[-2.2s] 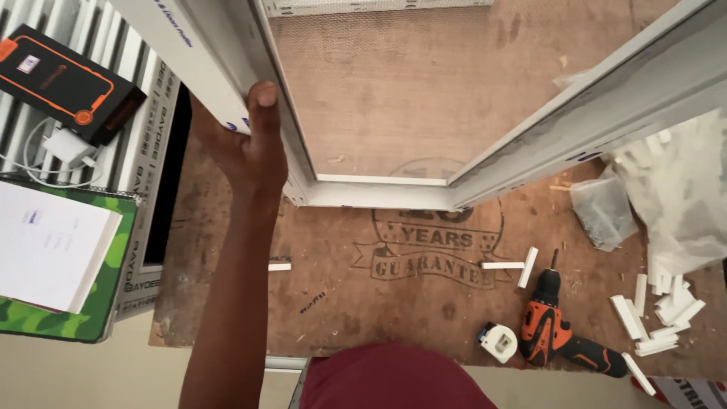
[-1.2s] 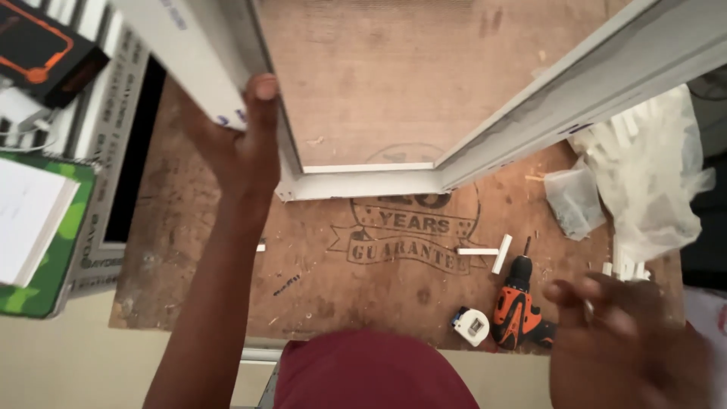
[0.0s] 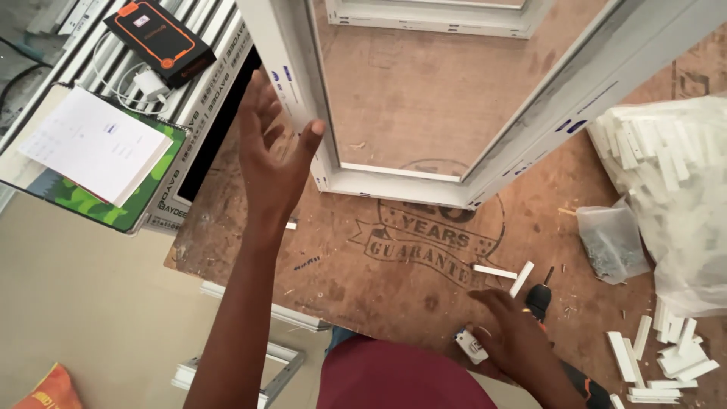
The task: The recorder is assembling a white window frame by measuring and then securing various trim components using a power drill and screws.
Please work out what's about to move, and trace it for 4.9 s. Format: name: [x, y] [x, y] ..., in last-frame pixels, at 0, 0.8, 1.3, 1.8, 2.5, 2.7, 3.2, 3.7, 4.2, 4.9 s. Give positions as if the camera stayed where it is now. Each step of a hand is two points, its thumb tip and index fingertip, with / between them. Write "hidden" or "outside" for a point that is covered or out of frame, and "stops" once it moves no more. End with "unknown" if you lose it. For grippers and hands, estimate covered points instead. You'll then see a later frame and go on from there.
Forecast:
short white plastic strip: [495, 272] [495, 272] [468, 276] [437, 265] [439, 222] [446, 203] [447, 187] [449, 185] stops
left hand: [325, 128]/[252, 75] [306, 163]/[253, 124] [338, 217]/[328, 203] [442, 284]/[444, 265] [432, 262]/[437, 232] [433, 238]/[439, 221] [430, 208]/[437, 198] stops
right hand: [473, 329]/[476, 293] [474, 322]/[475, 297] [475, 292]/[472, 277] [444, 285]/[443, 274] [438, 240]/[450, 236] [439, 233]/[448, 226] [444, 226]/[451, 201] [444, 229]/[449, 200] [445, 228]/[452, 200] [456, 246]/[468, 227]

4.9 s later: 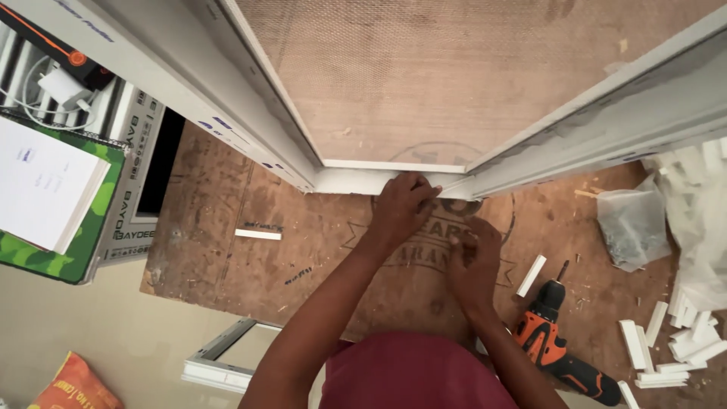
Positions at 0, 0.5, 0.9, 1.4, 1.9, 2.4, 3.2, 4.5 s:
handful of small silver screws: hidden hidden hidden hidden hidden hidden [614, 290] [587, 298]
right hand: [455, 240]/[468, 218] [476, 258]/[488, 237] [491, 268]/[505, 249] [624, 282]/[634, 273] [629, 280]/[626, 265] [625, 276]/[628, 254] [604, 292]/[614, 282] [578, 295]/[577, 285]

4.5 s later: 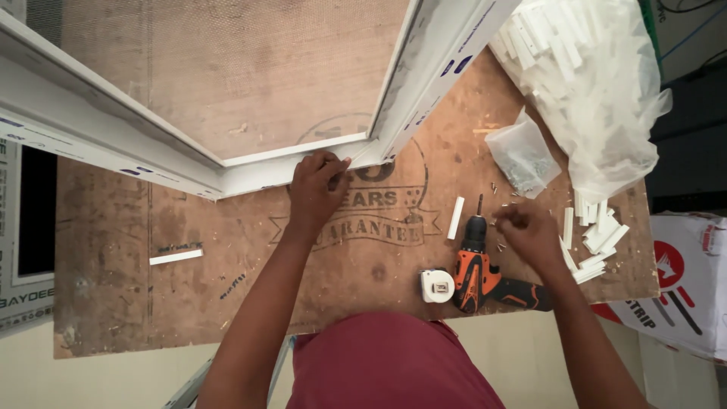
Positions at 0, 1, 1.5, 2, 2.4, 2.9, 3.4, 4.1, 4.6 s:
orange and black cordless drill: [478, 278] [478, 278] [478, 278] [478, 278] [473, 279] [429, 254] [377, 183] [358, 163] [360, 159]
right hand: [500, 222]/[497, 214] [489, 190]/[485, 174] [488, 193]/[482, 170] [502, 274]/[498, 224] [491, 304]/[477, 248] [449, 291]/[456, 227] [388, 209]/[423, 185] [374, 178]/[394, 148] [372, 176]/[401, 145]

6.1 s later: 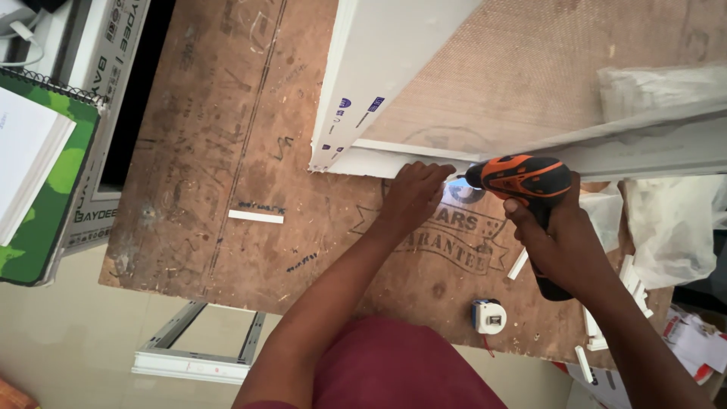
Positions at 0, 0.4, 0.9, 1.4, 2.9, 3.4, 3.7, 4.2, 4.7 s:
orange and black cordless drill: [529, 191] [527, 191] [586, 200] [602, 322] [613, 333] [594, 307] [591, 300] [590, 272] [587, 260]
single small silver screw: hidden hidden hidden hidden [490, 239] [464, 226] [467, 229] [466, 218] [465, 214]
left hand: [442, 187]/[452, 169] [442, 186]/[451, 169] [440, 191]/[452, 169] [444, 190]/[453, 168] [491, 244]/[489, 237] [461, 230]/[468, 215] [466, 235]/[474, 226] [462, 222]/[466, 214] [460, 218]/[470, 210]
right hand: [508, 203]/[541, 179] [508, 205]/[541, 180] [563, 216]/[575, 186] [588, 334]/[603, 312] [592, 343]/[591, 322] [571, 326]/[566, 298] [569, 319]/[565, 295] [568, 295]/[565, 269] [567, 281]/[570, 257]

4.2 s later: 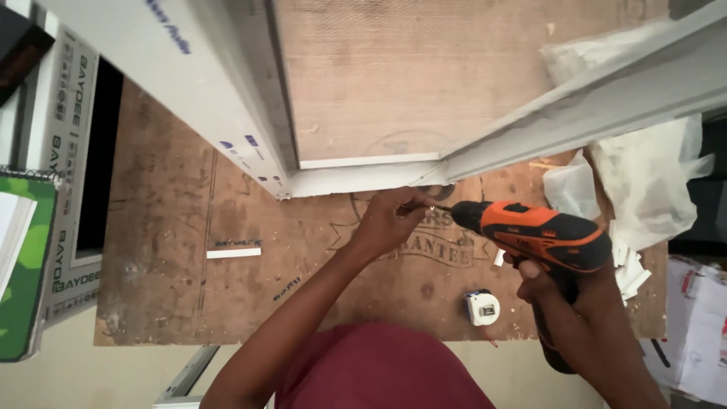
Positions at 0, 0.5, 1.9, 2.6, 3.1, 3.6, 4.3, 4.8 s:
orange and black cordless drill: [545, 241] [537, 230] [496, 173] [494, 167] stops
single small silver screw: [432, 207] [430, 203] [433, 169] stops
left hand: [427, 211]/[431, 203] [425, 208]/[434, 198] [442, 190]/[441, 161] [439, 190]/[431, 164] stops
right hand: [525, 268]/[523, 242] [521, 254]/[525, 230] [481, 188]/[509, 175] [480, 183]/[507, 168] stops

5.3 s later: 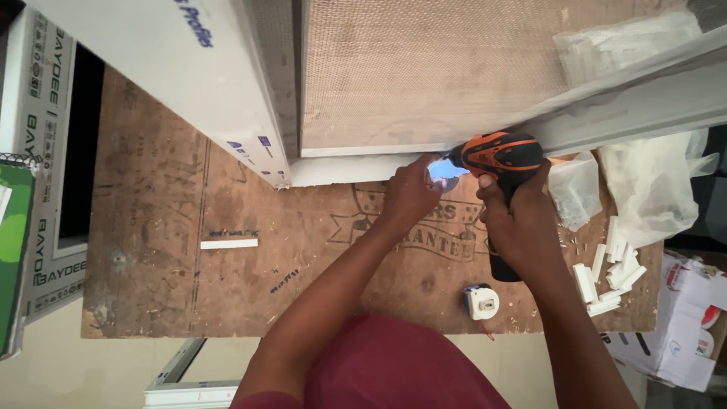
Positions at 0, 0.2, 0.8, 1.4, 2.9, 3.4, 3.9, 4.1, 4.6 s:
orange and black cordless drill: [503, 164] [503, 164] [499, 163] [566, 235] [537, 148] stops
short white plastic strip: [502, 249] [502, 249] [502, 249] [502, 249] [502, 249] [496, 235] [441, 202] [425, 172] [434, 155]
left hand: [441, 182]/[438, 155] [442, 181]/[440, 155] [445, 179]/[438, 154] [414, 184]/[421, 158] [410, 182]/[414, 155] [471, 242]/[465, 223] [421, 215]/[425, 193] [401, 184]/[404, 161] [407, 167]/[413, 154]
right hand: [484, 179]/[514, 163] [485, 178]/[517, 163] [486, 181]/[516, 166] [550, 257]/[565, 226] [527, 199]/[545, 186] [483, 247]/[492, 234] [472, 257]/[473, 248] [473, 252]/[473, 243] [473, 243]/[473, 235]

